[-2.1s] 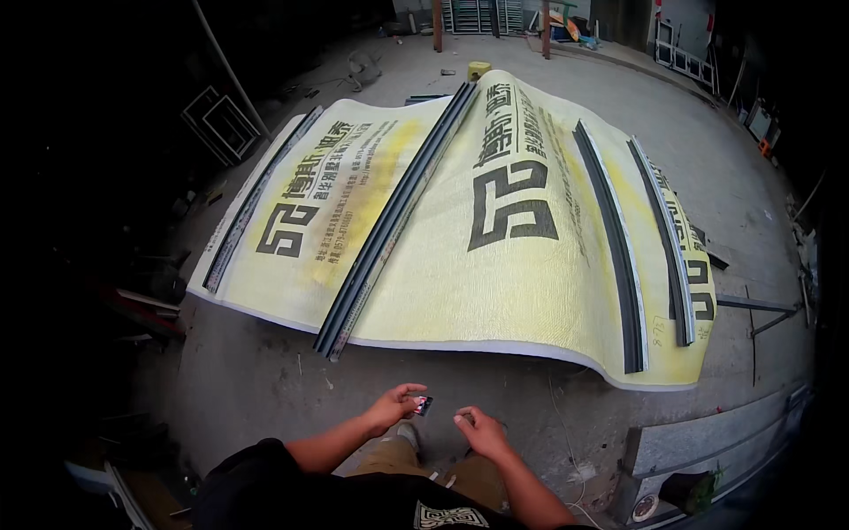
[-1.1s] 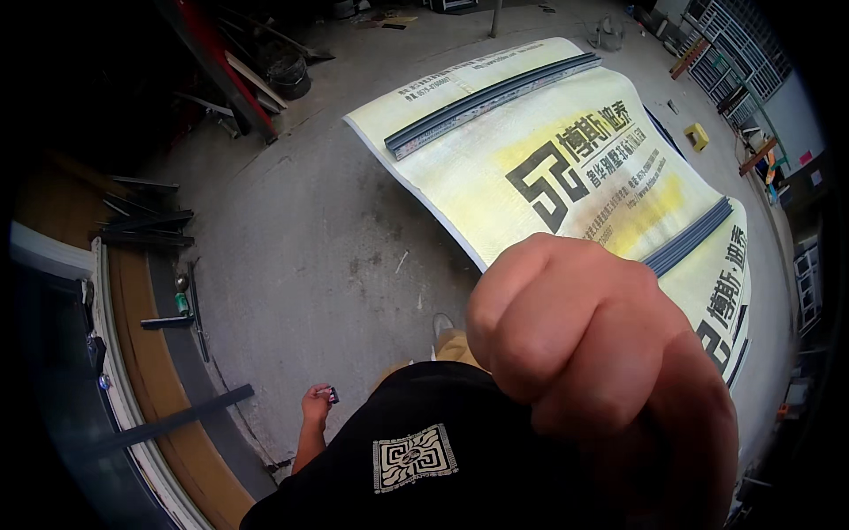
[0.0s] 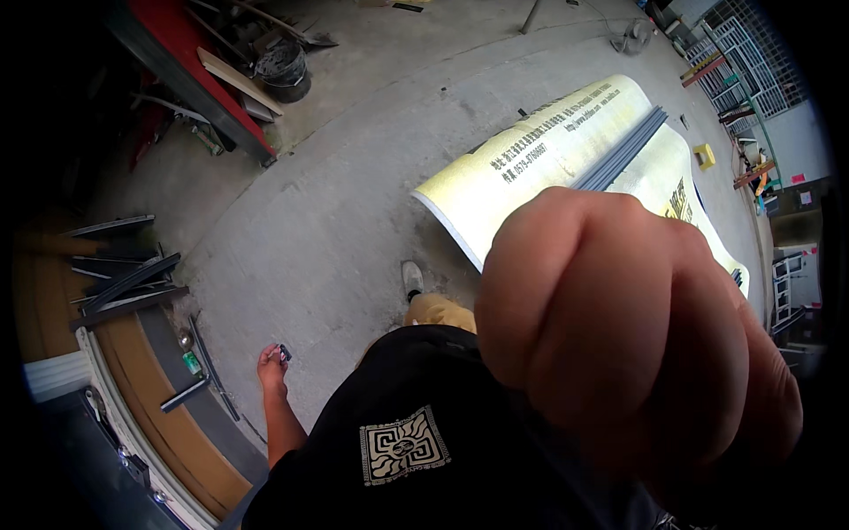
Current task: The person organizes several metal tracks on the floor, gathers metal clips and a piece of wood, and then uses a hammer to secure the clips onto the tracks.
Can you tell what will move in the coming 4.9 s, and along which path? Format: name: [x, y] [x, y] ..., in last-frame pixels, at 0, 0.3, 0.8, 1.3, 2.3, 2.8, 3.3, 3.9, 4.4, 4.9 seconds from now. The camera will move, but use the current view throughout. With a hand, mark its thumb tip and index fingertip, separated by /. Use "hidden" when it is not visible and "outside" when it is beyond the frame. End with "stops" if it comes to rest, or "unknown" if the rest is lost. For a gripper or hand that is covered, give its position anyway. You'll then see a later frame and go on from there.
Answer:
short aluminum profile piece: [283, 352] [301, 345] [255, 181] outside outside outside outside outside outside outside
left hand: [277, 346]/[276, 342] [298, 333]/[298, 330] [255, 176]/[255, 174] outside outside outside outside outside outside outside
right hand: [570, 224]/[613, 213] [453, 30]/[481, 10] outside outside outside outside outside outside outside outside

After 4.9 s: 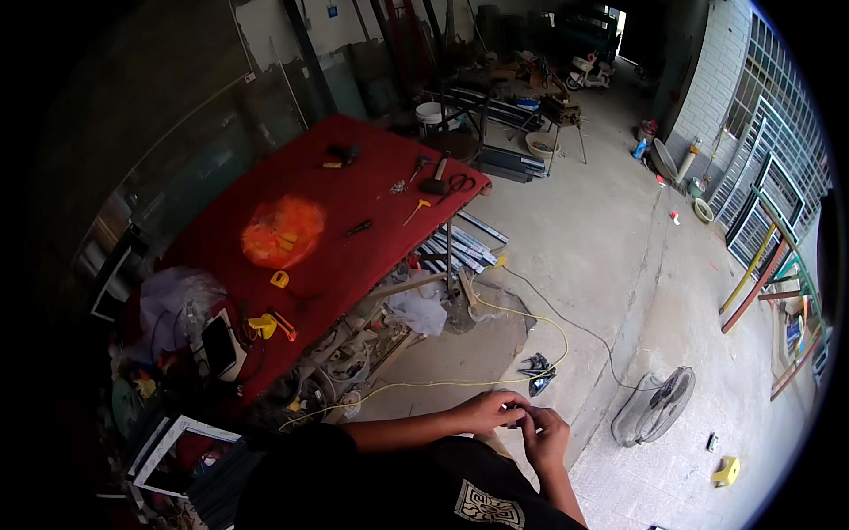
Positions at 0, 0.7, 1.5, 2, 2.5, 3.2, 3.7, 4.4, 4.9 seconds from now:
short aluminum profile piece: [516, 413] [551, 244] hidden hidden [497, 135] [489, 153] [472, 182] [450, 174] hidden
chair with brown seat: [454, 132] [454, 132] [454, 132] [454, 132] [454, 132] [455, 125] [429, 111] [377, 83] [332, 100]
left hand: [519, 413]/[525, 406] [550, 245]/[554, 245] [535, 170]/[534, 173] [524, 161]/[524, 163] [493, 131]/[491, 137] [491, 151]/[483, 155] [464, 181]/[463, 184] [446, 173]/[443, 177] [424, 155]/[422, 160]
right hand: [526, 412]/[527, 406] [559, 234]/[556, 232] [556, 152]/[550, 148] [536, 117]/[531, 115] [519, 97]/[516, 97] [469, 102]/[471, 110] [429, 96]/[433, 99] [371, 74]/[375, 77] [325, 94]/[326, 98]

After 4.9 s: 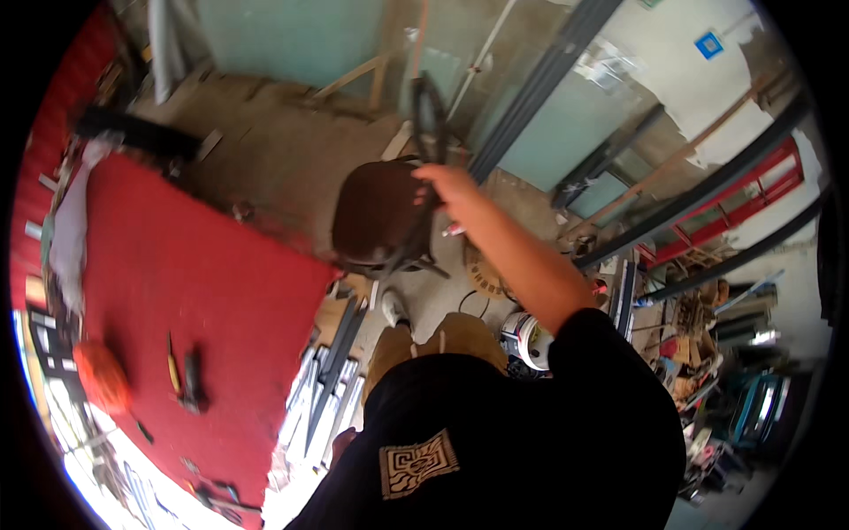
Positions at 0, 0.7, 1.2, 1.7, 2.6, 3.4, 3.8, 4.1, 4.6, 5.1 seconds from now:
chair with brown seat: [391, 209] [362, 159] [443, 95] [491, 61] hidden hidden hidden hidden hidden hidden
bundle of dark gray metal tracks: [537, 90] [537, 90] [537, 90] [537, 90] [512, 36] [663, 162] [671, 300] [638, 391] [566, 492] outside
left hand: [354, 435]/[352, 427] [389, 318]/[385, 313] [447, 109]/[449, 117] [549, 29]/[540, 30] [572, 55]/[570, 52] [674, 135]/[686, 148] [674, 255]/[687, 283] [635, 375]/[646, 408] [558, 529]/outside outside
right hand: [416, 168]/[417, 173] [376, 178]/[376, 187] [536, 145]/[528, 150] [599, 48]/[606, 56] [602, 56]/[605, 62] [688, 146]/[693, 192] [696, 283]/[679, 342] [645, 423]/[606, 473] outside outside

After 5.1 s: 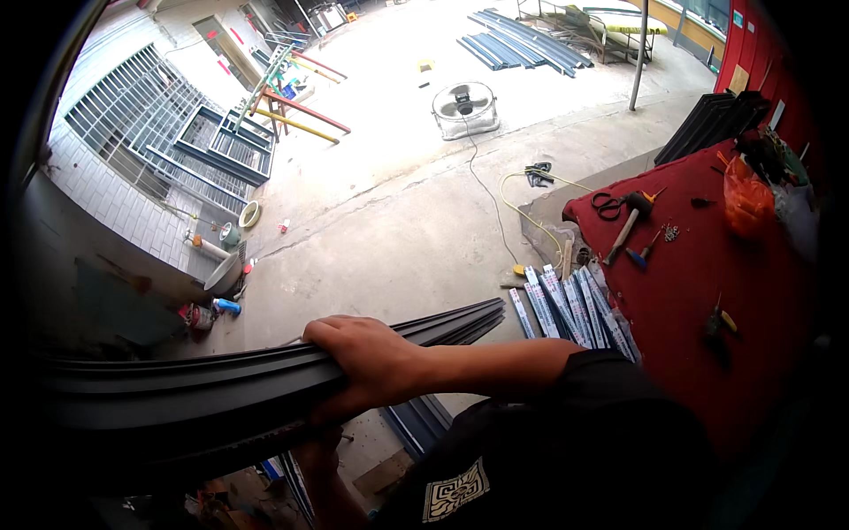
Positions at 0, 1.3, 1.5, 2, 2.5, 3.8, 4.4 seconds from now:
bundle of dark gray metal tracks: [279, 391] [257, 146] [265, 125] [289, 82] [329, 57] [421, 29] [436, 41]
left hand: [325, 419]/[299, 390] [275, 136]/[265, 138] [281, 114]/[271, 117] [300, 80]/[296, 77] [339, 51]/[335, 52] [433, 22]/[432, 26] [444, 34]/[442, 35]
right hand: [321, 412]/[314, 346] [278, 101]/[279, 93] [284, 86]/[286, 79] [306, 54]/[311, 46] [344, 33]/[348, 28] [432, 13]/[439, 15] [445, 24]/[451, 28]

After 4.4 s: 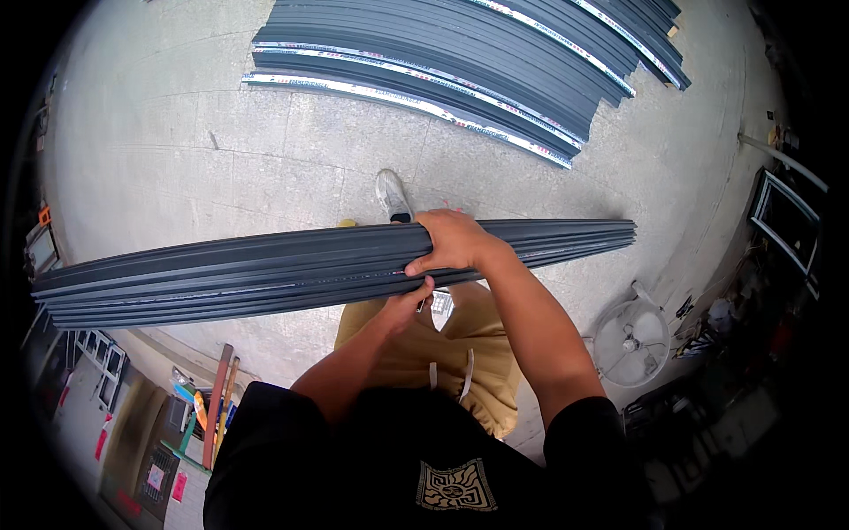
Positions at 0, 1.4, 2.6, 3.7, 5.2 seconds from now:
bundle of dark gray metal tracks: [371, 261] [351, 148] [413, 173] [406, 171] [386, 166]
single gray metal track with white label film: hidden hidden [422, 149] [422, 149] [403, 141]
left hand: [432, 276]/[432, 282] [387, 162]/[396, 175] [393, 169]/[379, 177] [380, 159]/[375, 149] [365, 160]/[361, 148]
right hand: [414, 272]/[421, 234] [369, 154]/[386, 138] [406, 168]/[420, 153] [423, 186]/[431, 174] [444, 149]/[447, 141]

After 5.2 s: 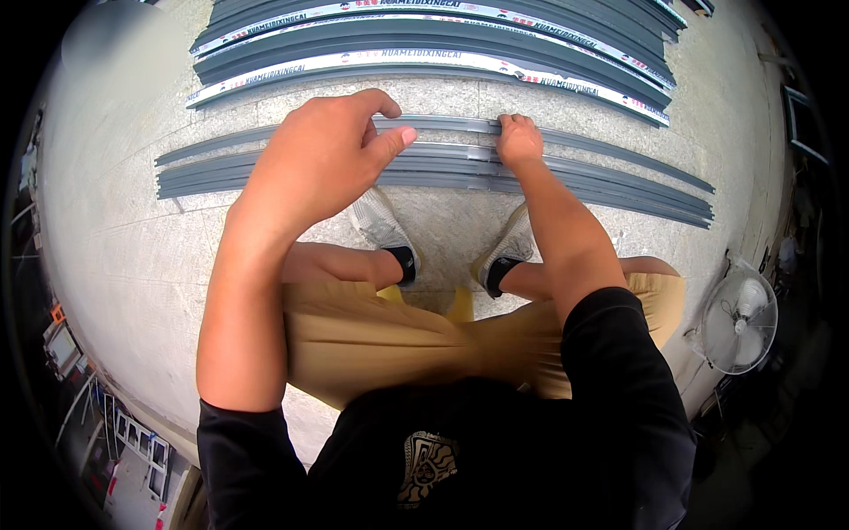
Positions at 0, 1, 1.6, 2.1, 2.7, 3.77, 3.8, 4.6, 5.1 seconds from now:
short aluminum profile piece: hidden hidden hidden hidden [376, 98] [450, 87] [451, 87] hidden hidden
bundle of dark gray metal tracks: [438, 168] [438, 168] [438, 168] [438, 168] [438, 168] [438, 168] [438, 168] [374, 145] [372, 144]
single gray metal track with white label film: [444, 123] [379, 107] [446, 116] [444, 124] [422, 144] hidden hidden hidden hidden
left hand: [406, 131]/[386, 114] [442, 153]/[414, 141] [414, 141]/[393, 121] [409, 128]/[387, 112] outside/[407, 38] [449, 55]/[467, 60] [449, 53]/[465, 57] [451, 75]/[444, 82] [448, 82]/[435, 89]
right hand: [502, 130]/[502, 117] [507, 101]/[521, 115] [496, 135]/[501, 119] [501, 137]/[506, 122] [470, 63]/[475, 61] [451, 129]/[467, 59] [454, 125]/[474, 61] [440, 182]/[437, 147] [425, 165]/[416, 135]

